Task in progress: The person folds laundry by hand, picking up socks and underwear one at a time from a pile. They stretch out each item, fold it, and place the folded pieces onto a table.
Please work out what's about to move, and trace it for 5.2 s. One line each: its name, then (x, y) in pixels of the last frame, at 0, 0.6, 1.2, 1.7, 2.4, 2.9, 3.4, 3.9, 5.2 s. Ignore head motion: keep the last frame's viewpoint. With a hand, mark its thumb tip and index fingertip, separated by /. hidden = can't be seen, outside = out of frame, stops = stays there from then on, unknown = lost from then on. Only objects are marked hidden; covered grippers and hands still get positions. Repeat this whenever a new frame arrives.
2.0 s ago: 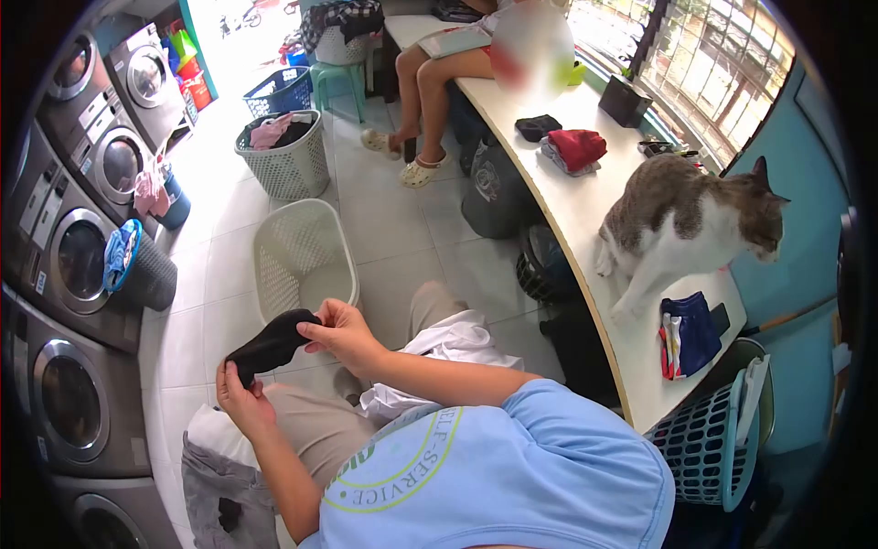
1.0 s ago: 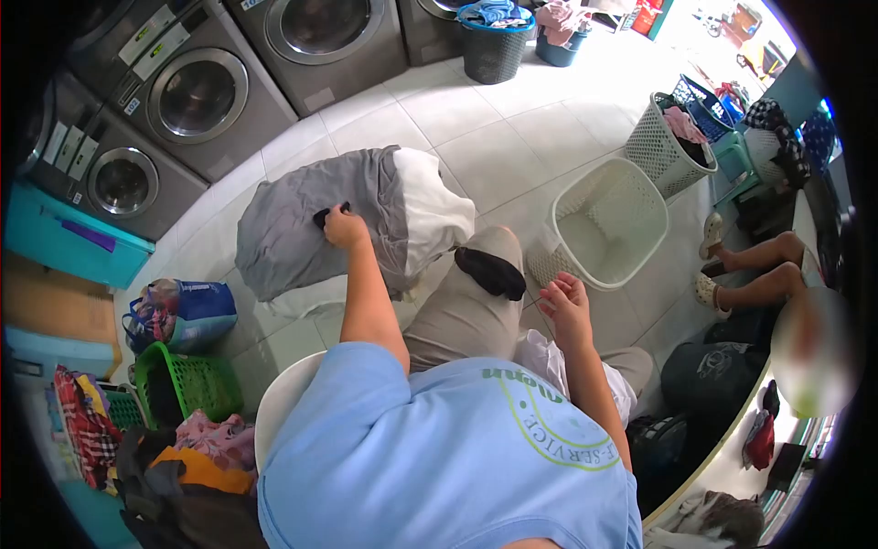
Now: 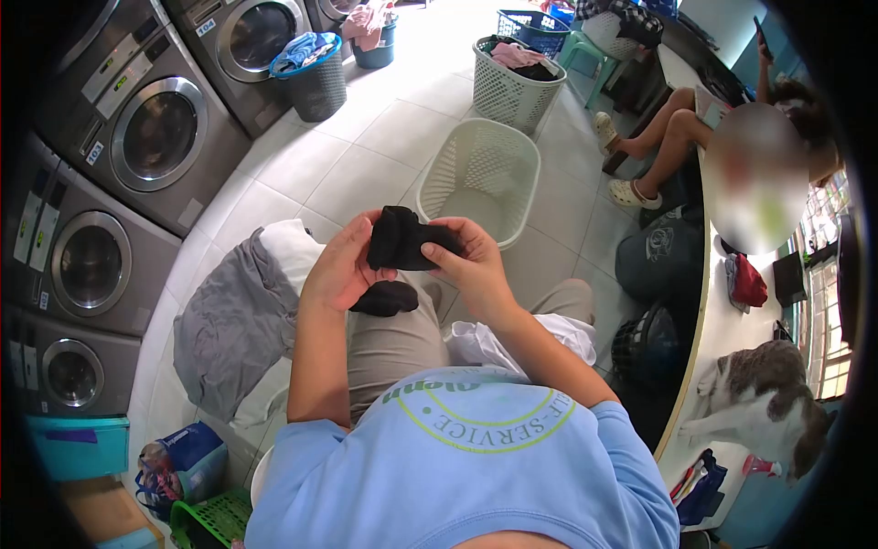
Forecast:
black ankle sock: (386, 298) (386, 298) (386, 298) (393, 297) (383, 273) (407, 290) (433, 292) (454, 264) (478, 253)
black ankle sock: (410, 242) (393, 235) (381, 247) (446, 254) (462, 245) (462, 280) (454, 255) (466, 258) (488, 248)
left hand: (367, 219)/(390, 214) (340, 212)/(346, 215) (328, 212)/(326, 210) (383, 287)/(374, 272) (384, 259)/(396, 245) (409, 270)/(417, 263) (440, 279)/(442, 266) (435, 270)/(443, 257) (439, 262)/(433, 254)
right hand: (428, 245)/(433, 229) (448, 245)/(459, 240) (436, 254)/(448, 248) (455, 254)/(455, 234) (495, 253)/(495, 234) (471, 265)/(459, 247) (463, 252)/(455, 233) (473, 240)/(459, 229) (520, 247)/(514, 207)

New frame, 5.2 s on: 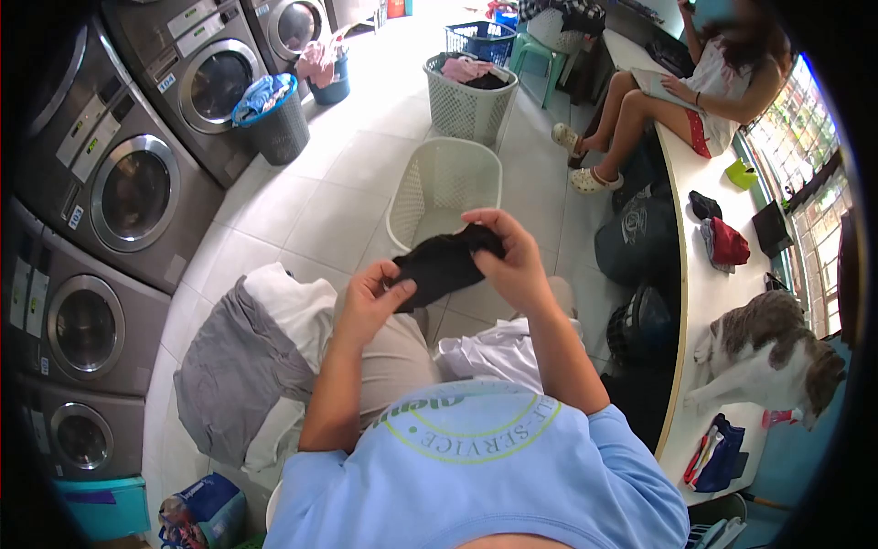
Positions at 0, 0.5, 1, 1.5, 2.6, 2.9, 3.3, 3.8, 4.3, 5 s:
black ankle sock: (442, 269) (446, 275) (439, 257) (455, 255) (482, 256) (478, 263) (477, 276) (481, 322) (452, 283) (456, 281)
black ankle sock: (446, 262) (448, 268) (442, 249) (458, 247) (480, 245) (476, 256) (471, 271) (461, 317) (443, 280) (446, 277)
left hand: (408, 283)/(401, 277) (428, 294)/(423, 294) (421, 270)/(420, 270) (431, 276)/(430, 287) (461, 279)/(469, 244) (471, 276)/(462, 227) (463, 289)/(459, 255) (446, 334)/(442, 294) (448, 294)/(434, 278) (439, 291)/(429, 292)
right hand: (479, 256)/(467, 219) (481, 260)/(466, 224) (487, 220)/(452, 233) (475, 233)/(456, 231) (495, 247)/(472, 224) (497, 265)/(485, 231) (493, 277)/(476, 244) (475, 304)/(473, 307) (435, 315)/(438, 307) (436, 308)/(446, 298)

